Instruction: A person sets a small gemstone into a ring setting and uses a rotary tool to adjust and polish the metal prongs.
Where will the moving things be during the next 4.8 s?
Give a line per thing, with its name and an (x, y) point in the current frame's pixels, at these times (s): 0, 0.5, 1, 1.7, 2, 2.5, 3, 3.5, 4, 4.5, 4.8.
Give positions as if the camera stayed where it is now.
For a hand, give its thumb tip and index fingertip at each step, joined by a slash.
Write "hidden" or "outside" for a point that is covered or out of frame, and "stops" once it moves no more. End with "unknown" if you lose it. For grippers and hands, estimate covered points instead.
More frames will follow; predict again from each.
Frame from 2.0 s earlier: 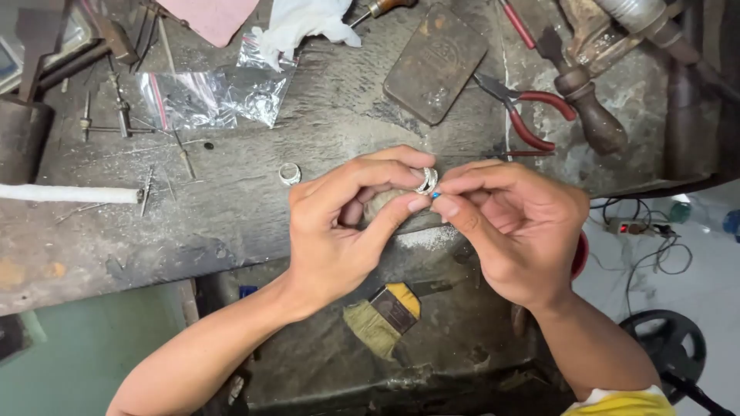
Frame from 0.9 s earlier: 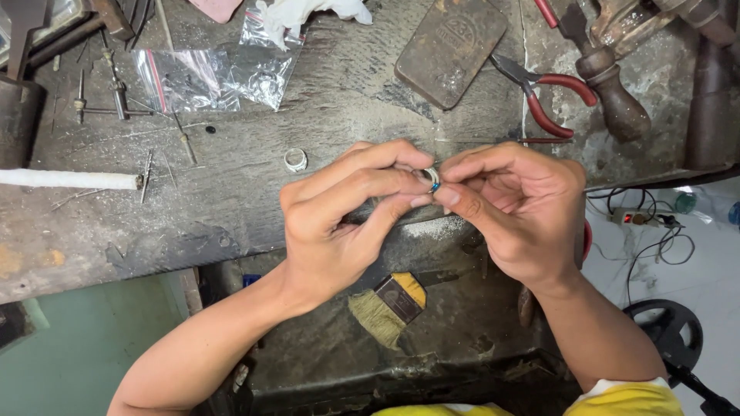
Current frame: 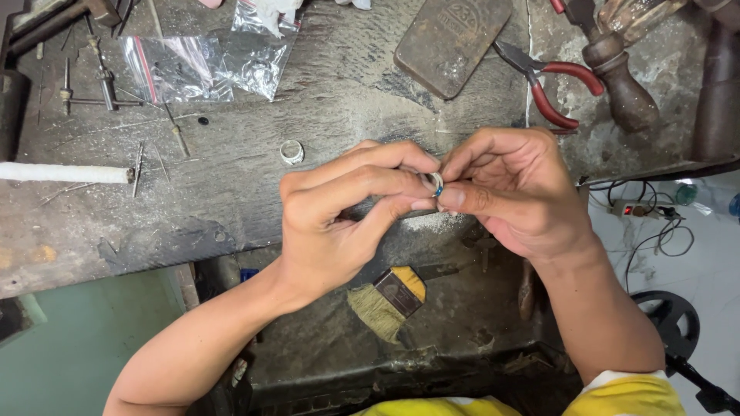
silver ring with blue gemstone: (434, 185) (431, 181) (430, 178) (431, 181) (431, 179) (430, 171) (423, 171) (422, 169) (417, 169) (416, 172) (420, 174)
left hand: (426, 193)/(428, 198) (426, 190)/(425, 193) (425, 188)/(425, 192) (422, 189)/(424, 191) (422, 188)/(423, 190) (424, 189)/(422, 180) (417, 181)/(411, 181) (416, 178)/(410, 184) (408, 181)/(407, 181) (404, 180)/(408, 181) (410, 186)/(407, 189)
right hand: (445, 199)/(444, 175) (434, 189)/(447, 176) (432, 193)/(451, 158) (435, 197)/(457, 166) (435, 197)/(460, 166) (435, 182)/(460, 164) (432, 180)/(458, 173) (432, 182)/(456, 170) (428, 177)/(449, 164) stops

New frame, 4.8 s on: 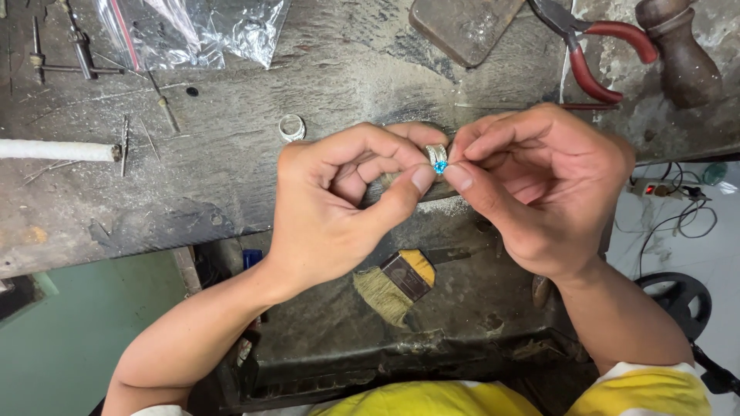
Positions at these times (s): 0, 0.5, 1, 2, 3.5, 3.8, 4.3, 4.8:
silver ring with blue gemstone: (437, 158) (440, 158) (443, 161) (435, 169) (440, 167) (441, 169) (436, 161) (431, 143)
red-handled pliers: (585, 39) (585, 39) (585, 39) (585, 39) (585, 39) (585, 39) (585, 39) (574, 50)
left hand: (426, 172)/(423, 176) (428, 169)/(424, 172) (435, 175)/(431, 171) (426, 183)/(425, 182) (437, 179)/(430, 173) (439, 187)/(433, 174) (437, 185)/(418, 135) (402, 148)/(442, 114)
right hand: (445, 166)/(471, 150) (448, 165)/(477, 148) (449, 170)/(466, 148) (442, 179)/(447, 176) (448, 173)/(451, 182) (448, 173)/(454, 184) (461, 164)/(473, 148) (545, 84)/(563, 34)

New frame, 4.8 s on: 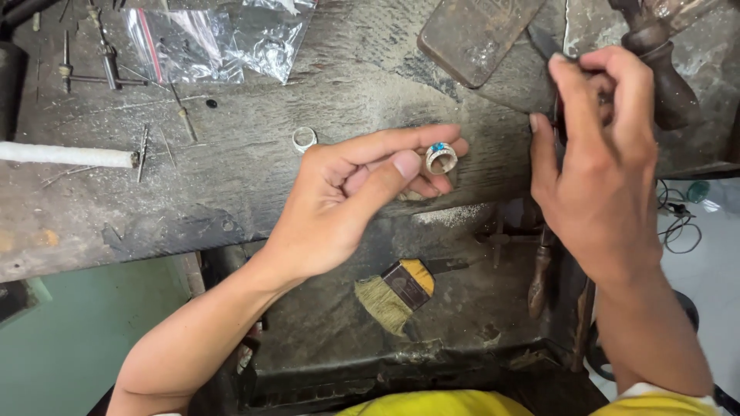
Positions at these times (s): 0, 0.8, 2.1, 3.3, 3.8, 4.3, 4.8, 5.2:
silver ring with blue gemstone: (441, 157) (439, 158) (443, 185) (446, 194) (443, 198) (444, 196) (426, 179) (433, 181)
red-handled pliers: (567, 75) (581, 141) (510, 218) (499, 217) (493, 220) (492, 220) (484, 218) (480, 213)
left hand: (414, 162)/(451, 131) (430, 175)/(436, 108) (440, 201)/(446, 160) (439, 209)/(436, 197) (440, 210)/(438, 205) (436, 210)/(434, 196) (426, 200)/(390, 200) (428, 209)/(393, 206)
right hand: (541, 105)/(558, 62) (622, 108)/(595, 126) (490, 225)/(484, 183) (480, 228)/(486, 194) (479, 223)/(481, 192) (477, 229)/(479, 198) (470, 225)/(458, 195) (467, 219)/(466, 192)

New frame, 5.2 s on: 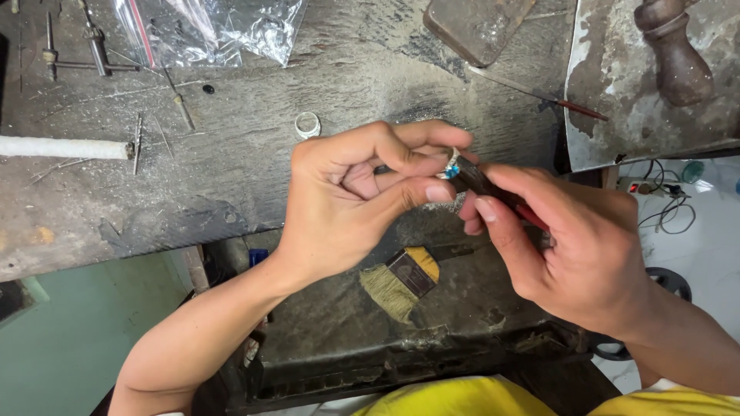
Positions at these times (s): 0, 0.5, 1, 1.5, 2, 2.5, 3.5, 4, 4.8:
silver ring with blue gemstone: (450, 165) (451, 174) (449, 162) (454, 172) (451, 138) (440, 160) (440, 170) stops
red-handled pliers: (499, 196) (499, 206) (503, 205) (521, 137) (519, 119) (538, 152) (504, 194) (522, 197) (518, 201)
left hand: (445, 195)/(408, 192) (438, 182)/(406, 211) (443, 185)/(411, 189) (440, 184)/(425, 177) (423, 149)/(449, 113) (439, 177)/(443, 146) (446, 182)/(446, 158) stops
right hand: (484, 204)/(481, 176) (480, 209)/(490, 178) (491, 212)/(482, 182) (450, 193)/(484, 135) (447, 163)/(475, 100) (534, 168)/(527, 126) (469, 190)/(472, 161) (496, 183)/(498, 154) (482, 195)/(492, 164)

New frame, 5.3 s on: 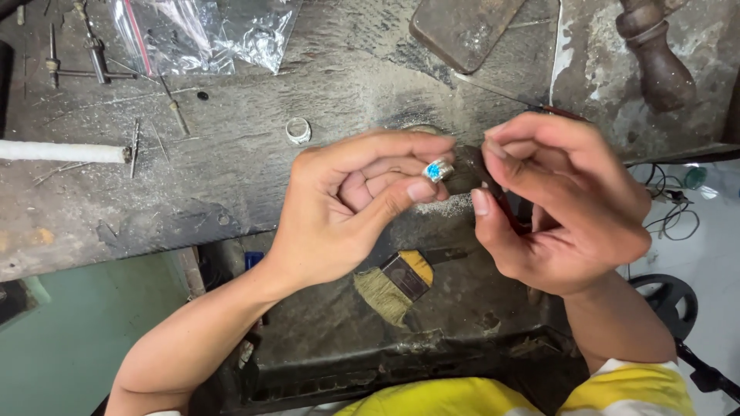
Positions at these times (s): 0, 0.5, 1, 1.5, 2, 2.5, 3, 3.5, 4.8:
silver ring with blue gemstone: (437, 170) (441, 180) (443, 186) (445, 189) (445, 200) (440, 202) (446, 208) (447, 200) (451, 185)
red-handled pliers: (503, 194) (521, 204) (502, 202) (518, 212) (496, 204) (552, 88) stops
left hand: (433, 191)/(443, 144) (430, 192)/(440, 167) (432, 194)/(439, 173) (436, 196)/(444, 176) (434, 198)/(441, 186) (431, 193)/(443, 188) (431, 207)/(418, 177) (429, 206)/(411, 168) (420, 184)/(421, 185)
right hand: (478, 185)/(493, 152) (482, 192)/(489, 182) (464, 202)/(482, 159) (478, 200)/(516, 149) (455, 209)/(480, 169) (527, 67)/(529, 61) (451, 211)/(454, 185) (452, 202)/(467, 178) (463, 197)/(473, 172)

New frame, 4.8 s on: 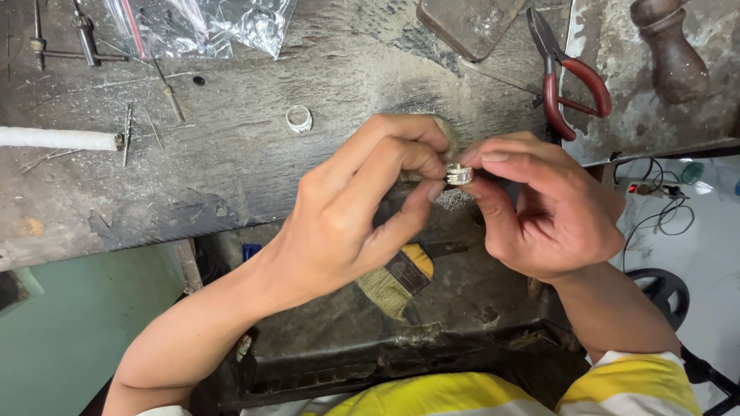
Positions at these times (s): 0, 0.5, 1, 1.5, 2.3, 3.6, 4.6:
silver ring with blue gemstone: (459, 174) (460, 170) (436, 158) (423, 135) (393, 107) (319, 49) (316, 50)
left hand: (428, 173)/(430, 173) (434, 173)/(433, 168) (431, 166)/(420, 129) (426, 157)/(420, 112) (401, 130)/(393, 113) (329, 71)/(300, 25) (331, 73)/(302, 27)
right hand: (469, 188)/(480, 161) (475, 173)/(496, 155) (459, 165)/(486, 146) (481, 152)/(507, 137) (537, 91)/(537, 76) (502, 97)/(522, 70) (489, 74)/(464, 51)

